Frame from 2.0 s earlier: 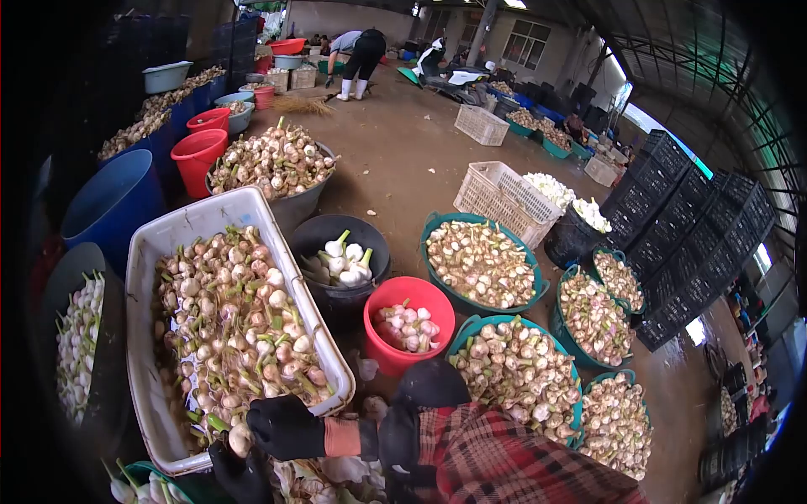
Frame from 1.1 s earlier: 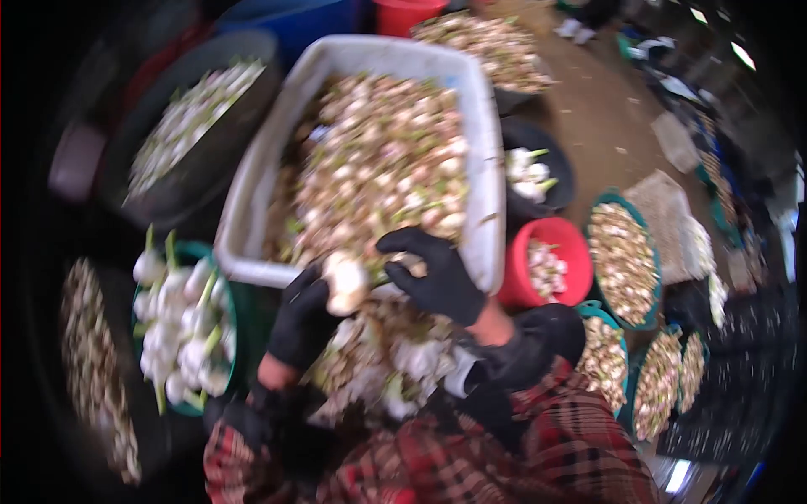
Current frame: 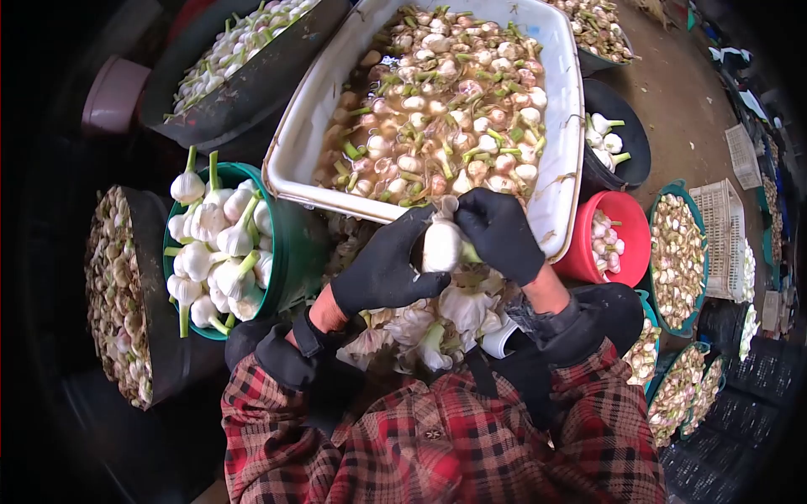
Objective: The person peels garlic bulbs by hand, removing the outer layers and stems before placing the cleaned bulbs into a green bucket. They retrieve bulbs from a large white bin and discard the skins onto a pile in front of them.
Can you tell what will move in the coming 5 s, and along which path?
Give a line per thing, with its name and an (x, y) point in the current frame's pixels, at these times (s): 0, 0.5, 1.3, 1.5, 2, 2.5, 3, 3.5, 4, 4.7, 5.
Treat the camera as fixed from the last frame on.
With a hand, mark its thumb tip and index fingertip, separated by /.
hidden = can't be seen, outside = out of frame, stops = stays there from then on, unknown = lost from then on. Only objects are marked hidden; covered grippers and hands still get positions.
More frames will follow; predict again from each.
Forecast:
garlic bulb with green stem: (441, 246) (433, 244) (414, 227) (420, 229) (367, 208) (311, 131) hidden hidden hidden hidden hidden
garlic bulb with green stem: hidden hidden hidden hidden hidden hidden hidden hidden (427, 183) (402, 184) (408, 190)
left hand: (443, 275)/(440, 215) (441, 264)/(412, 195) (414, 236)/(408, 181) (432, 248)/(414, 191) (409, 226)/(394, 199) (341, 145)/(327, 106) (338, 152)/(382, 147) (375, 177)/(398, 177) (384, 172)/(424, 164) (417, 199)/(390, 167) (416, 203)/(396, 163)
right hand: (457, 215)/(459, 211) (469, 201)/(469, 208) (445, 223)/(459, 234) (451, 221)/(455, 230) (415, 272)/(419, 241) (434, 241)/(436, 217) (485, 115)/(488, 110) (467, 113)/(460, 110) (478, 145)/(468, 128) (443, 184)/(442, 174) (448, 185)/(452, 185)

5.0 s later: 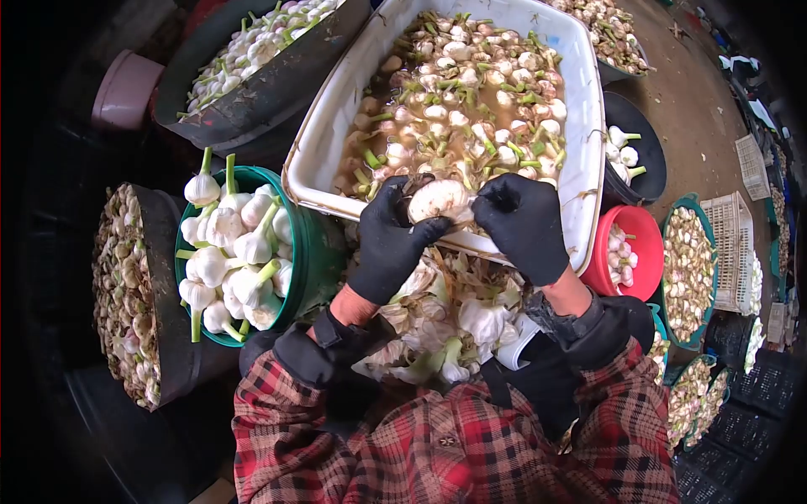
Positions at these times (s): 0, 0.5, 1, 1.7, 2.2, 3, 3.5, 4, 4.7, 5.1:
garlic bulb with green stem: (439, 205) (438, 199) (449, 232) (455, 236) (463, 254) (453, 248) (444, 249) (400, 205) (649, 117) hidden
left hand: (447, 220)/(427, 177) (416, 199)/(433, 169) (471, 239)/(464, 233) (469, 246)/(442, 209) (472, 283)/(460, 222) (451, 250)/(452, 209) (451, 236)/(441, 219) (397, 183)/(389, 179) (486, 282)/(484, 251) (481, 285)/(477, 260)
right hand: (480, 203)/(484, 203) (513, 191)/(506, 177) (482, 228)/(484, 225) (477, 229)/(483, 223) (485, 218)/(483, 223) (489, 224)/(483, 233) (478, 241)/(477, 236) (460, 347)/(458, 313) (654, 112)/(665, 100) (541, 98)/(536, 90)

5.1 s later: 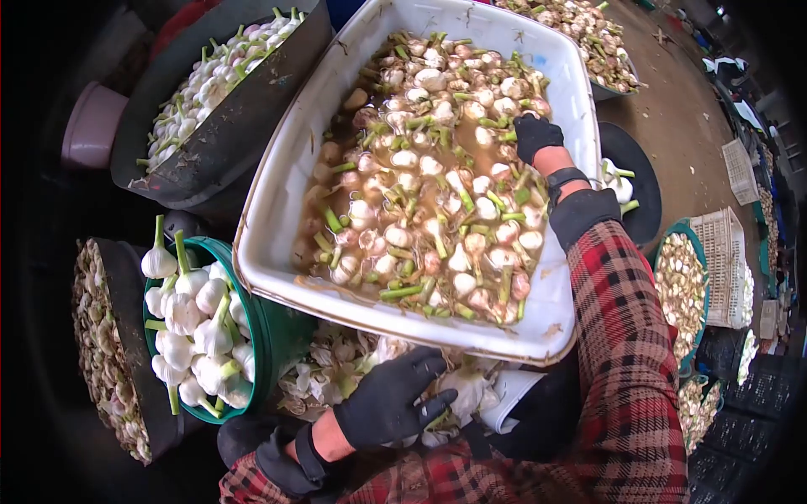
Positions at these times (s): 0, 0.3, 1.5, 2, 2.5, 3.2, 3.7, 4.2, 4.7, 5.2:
garlic bulb with long green stem: hidden hidden (392, 329) (399, 335) (400, 335) (390, 335) (400, 348) (408, 348) (421, 355) (425, 352)
left hand: (449, 397)/(446, 371) (448, 383)/(446, 361) (404, 342)/(373, 304) (404, 347)/(378, 304) (386, 348)/(383, 294) (406, 350)/(355, 308) (382, 358)/(388, 300) (428, 377)/(419, 326) (434, 371)/(419, 340) (427, 374)/(413, 307)
right hand: (526, 136)/(520, 125) (519, 142)/(517, 135) (438, 329)/(440, 325) (449, 328)/(452, 328) (494, 297)/(491, 289) (445, 327)/(444, 325) (495, 290)/(498, 291) (449, 342)/(452, 327) (456, 344)/(458, 340) (452, 348)/(460, 335)

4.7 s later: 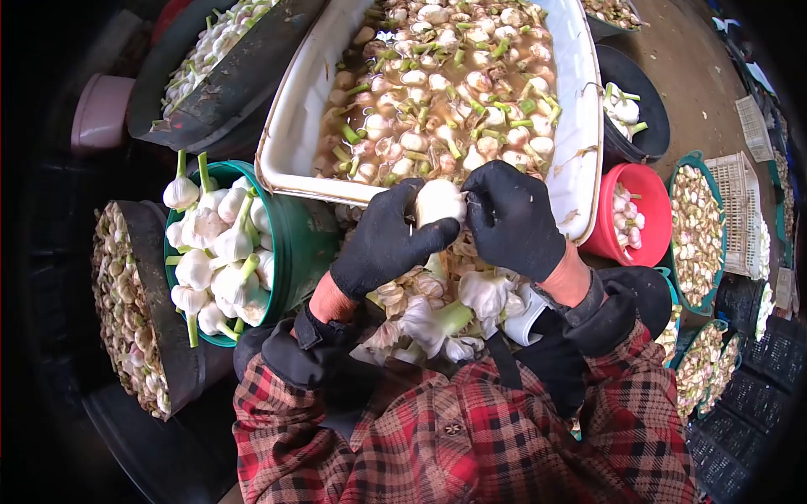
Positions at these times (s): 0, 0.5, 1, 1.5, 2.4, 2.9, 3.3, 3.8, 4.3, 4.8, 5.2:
garlic bulb with long green stem: (439, 207) (439, 204) (451, 229) (442, 212) (441, 234) (435, 195) (337, 164) (518, 213) (644, 109) stops
left hand: (453, 223)/(437, 207) (446, 226)/(430, 173) (466, 259)/(453, 189) (453, 217)/(424, 182) (446, 236)/(445, 192) (455, 239)/(432, 160) (369, 175)/(363, 155) (494, 276)/(478, 222) (488, 281)/(484, 247) (485, 285)/(482, 258) (485, 278)/(482, 249)
right hand: (473, 197)/(474, 189) (468, 198)/(475, 188) (479, 191)/(481, 194) (472, 185)/(479, 186) (475, 189)/(475, 195) (486, 181)/(487, 188) (436, 352)/(416, 333) (550, 208)/(556, 187) (574, 128)/(563, 106) (536, 172)/(500, 156) (545, 162)/(526, 132)

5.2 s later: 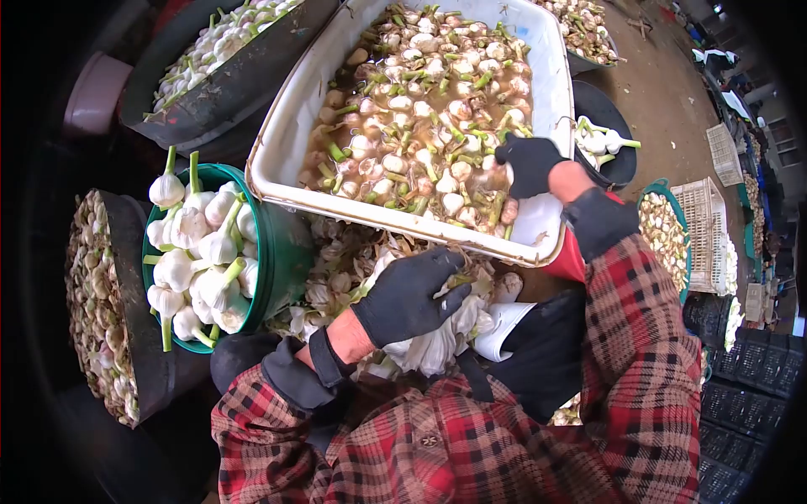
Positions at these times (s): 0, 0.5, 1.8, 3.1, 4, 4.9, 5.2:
garlic bulb with green stem: (496, 179) (434, 218) (428, 217) (434, 237) (434, 237) (375, 197) (218, 3)
left hand: (464, 289)/(463, 262) (441, 229)/(425, 200) (415, 219)/(423, 195) (446, 259)/(431, 206) (431, 246)/(444, 204) (345, 174)/(344, 160) outside
right hand: (518, 188)/(502, 160) (456, 199)/(461, 223) (493, 198)/(494, 187) (453, 228)/(456, 219) (469, 208)/(467, 213) (431, 361)/(414, 330) (474, 298)/(466, 270)

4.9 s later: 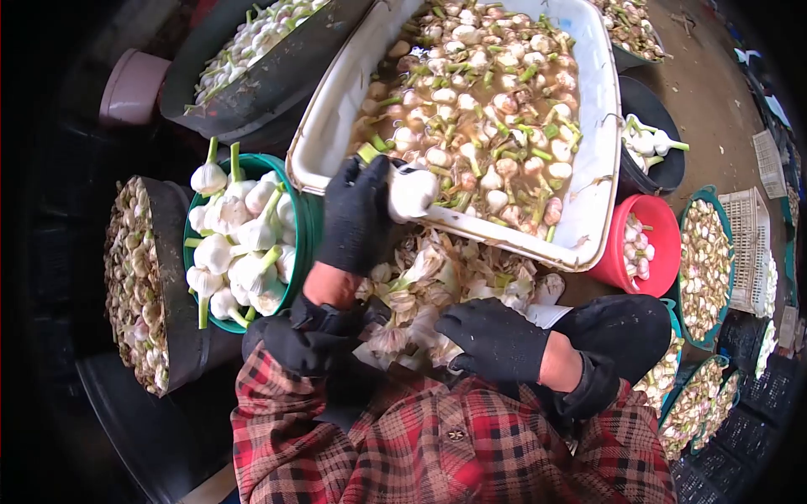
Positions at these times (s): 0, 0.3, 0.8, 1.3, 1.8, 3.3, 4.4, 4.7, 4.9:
garlic bulb with green stem: (411, 192) (242, 6) hidden hidden hidden hidden hidden hidden hidden
garlic bulb with green stem: hidden hidden hidden (469, 177) (432, 185) (451, 209) (456, 218) (462, 228) (460, 224)
left hand: (381, 168)/(381, 154) outside/(215, 0) (402, 171)/(405, 171) (427, 184)/(460, 181) (436, 197)/(416, 168) (449, 220)/(442, 188) (466, 227)/(456, 205) (469, 244)/(451, 204) (467, 235)/(449, 198)
right hand: (458, 360)/(443, 327) (505, 300)/(500, 271) (522, 156)/(518, 149) (530, 151)/(515, 140) (462, 191)/(462, 166) (499, 189)/(502, 188) (483, 213)/(484, 206) (486, 208)/(486, 204) (479, 218)/(480, 210)

